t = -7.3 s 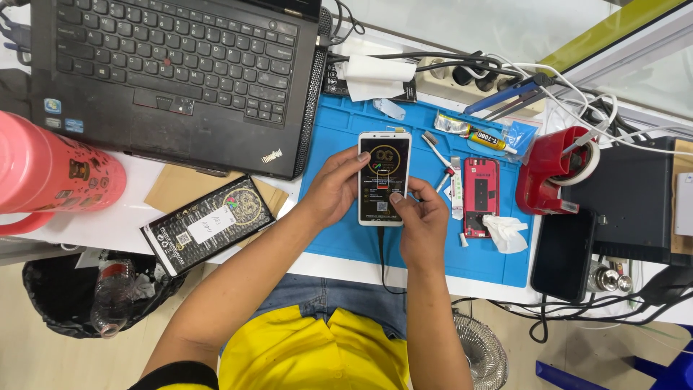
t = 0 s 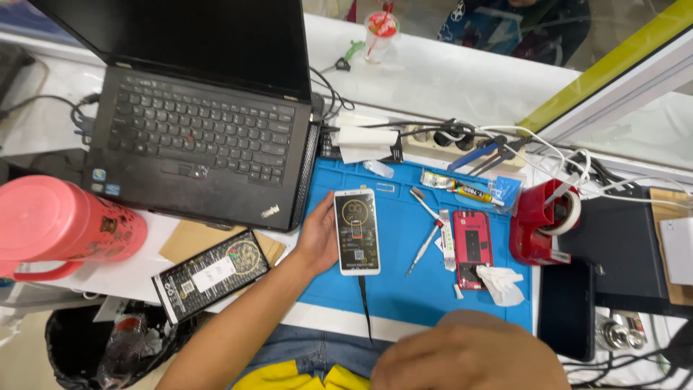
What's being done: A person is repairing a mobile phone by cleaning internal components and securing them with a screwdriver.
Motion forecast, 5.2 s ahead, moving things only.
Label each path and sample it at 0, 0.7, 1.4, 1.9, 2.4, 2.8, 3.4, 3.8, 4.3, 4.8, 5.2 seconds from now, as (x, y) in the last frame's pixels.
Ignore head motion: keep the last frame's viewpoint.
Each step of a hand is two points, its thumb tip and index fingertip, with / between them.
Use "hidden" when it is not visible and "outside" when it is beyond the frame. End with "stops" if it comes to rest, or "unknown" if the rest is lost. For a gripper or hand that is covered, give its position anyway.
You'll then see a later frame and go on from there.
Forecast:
white smartphone with open back: (356, 232) (359, 228) (352, 221) (354, 223) (354, 223) (355, 224) (363, 222) (370, 214) stops
left hand: (332, 192)/(361, 201) (334, 192)/(358, 190) (344, 198)/(353, 188) (347, 199)/(356, 189) (347, 198)/(356, 190) (347, 199)/(358, 190) (349, 204)/(360, 186) (360, 211)/(370, 190) stops
right hand: outside (365, 230)/(366, 224) (363, 229)/(362, 218) (360, 234)/(362, 232) (362, 236)/(364, 231) (361, 234)/(363, 232) (370, 230)/(371, 230) (377, 224)/(377, 221) stops

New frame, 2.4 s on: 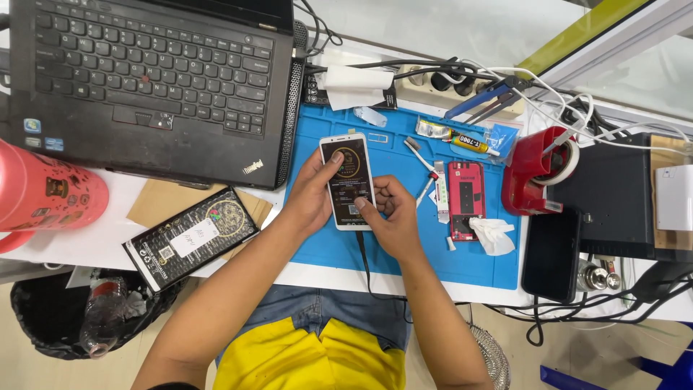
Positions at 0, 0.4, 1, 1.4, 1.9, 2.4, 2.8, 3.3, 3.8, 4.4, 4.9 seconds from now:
white smartphone with open back: (348, 182) (350, 183) (358, 181) (366, 172) (366, 175) (367, 175) (368, 175) (346, 187) (341, 197) (349, 197) (346, 196)
black charging cable: (368, 283) (369, 283) (374, 283) (372, 277) (369, 279) (370, 279) (370, 278) (371, 285) (358, 293) stops
left hand: (340, 154)/(349, 146) (340, 155)/(351, 145) (343, 161)/(353, 141) (355, 169)/(365, 146) (358, 169)/(366, 145) (357, 170)/(366, 147) (358, 169)/(366, 147) (341, 156)/(353, 152) (336, 160)/(347, 159) (345, 167)/(358, 164) (344, 165)/(354, 167)
right hand: (358, 196)/(360, 190) (357, 195)/(359, 192) (366, 189)/(367, 190) (373, 183)/(373, 180) (371, 187)/(374, 184) (372, 186)/(374, 184) (373, 187)/(376, 184) (352, 199)/(355, 195) (365, 209)/(354, 201) (375, 189)/(368, 187) (371, 188)/(364, 185)

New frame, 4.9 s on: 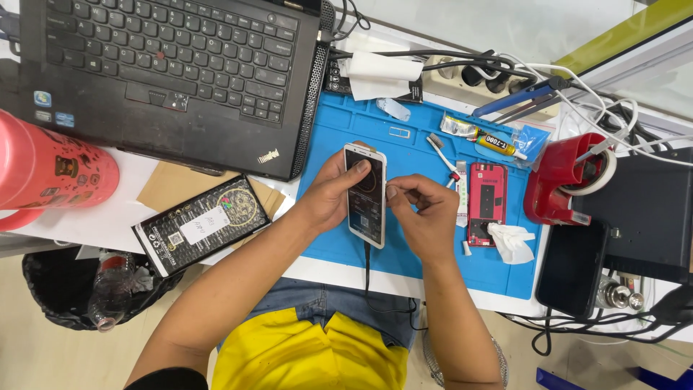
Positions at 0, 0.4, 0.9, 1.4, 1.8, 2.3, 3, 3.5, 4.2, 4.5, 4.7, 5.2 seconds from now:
white smartphone with open back: (365, 195) (364, 195) (368, 178) (389, 166) (390, 167) (390, 161) (367, 174) (376, 172) stops
black charging cable: (367, 292) (364, 293) (382, 282) (374, 277) (374, 279) (381, 276) (379, 287) stops
left hand: (365, 162)/(374, 164) (364, 161)/(371, 164) (360, 151)/(367, 132) (376, 180)/(389, 143) (377, 180)/(391, 144) (391, 179)/(375, 123) (371, 172)/(399, 135) (378, 173)/(400, 159) (378, 173)/(399, 163) stops
right hand: (392, 188)/(384, 185) (388, 187)/(383, 185) (376, 186)/(376, 173) (396, 179)/(402, 163) (400, 185)/(402, 166) (401, 181)/(410, 159) (390, 186)/(378, 179) (393, 181)/(384, 183) (400, 181)/(384, 187) stops

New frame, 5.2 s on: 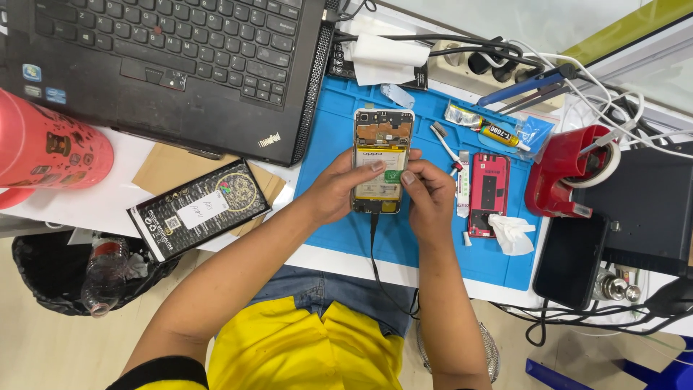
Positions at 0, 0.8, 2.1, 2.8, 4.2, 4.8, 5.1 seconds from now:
crumpled white tissue: (512, 234) (515, 229) (424, 150) (405, 153) stops
left hand: (382, 160)/(400, 152) (382, 154)/(396, 141) (362, 135)/(403, 130) (384, 146)/(400, 113) (382, 148)/(408, 121) (378, 146)/(408, 124) (385, 142)/(407, 121)
right hand: (403, 169)/(388, 178) (523, 237)/(523, 230) (409, 137)/(406, 130) (399, 137)/(391, 132) (406, 138)/(408, 140) stops

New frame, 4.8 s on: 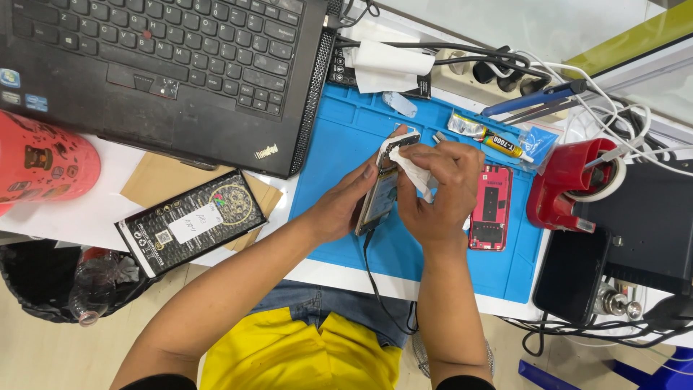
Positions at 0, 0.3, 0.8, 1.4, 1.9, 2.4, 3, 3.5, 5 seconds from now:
white smartphone with open back: (384, 182) (384, 182) (384, 183) (385, 183) (385, 183) (385, 182) (374, 170) (372, 170) (363, 170)
crumpled white tissue: (414, 171) (414, 171) (417, 172) (414, 172) (416, 173) (414, 175) (471, 188) (445, 225) (455, 227)
left hand: (382, 168)/(413, 141) (391, 165)/(412, 137) (398, 169)/(415, 141) (395, 168)/(411, 134) (396, 170)/(409, 134) (393, 172)/(408, 133) (342, 131)/(406, 151) (341, 130)/(409, 149) (326, 137)/(402, 152)
right hand: (409, 157)/(410, 161) (411, 157)/(410, 161) (414, 158)/(415, 162) (415, 160)/(411, 165) (416, 160)/(413, 166) (412, 161)/(411, 165) (468, 172)/(455, 165) (450, 216)/(436, 209) (367, 236)/(352, 245)

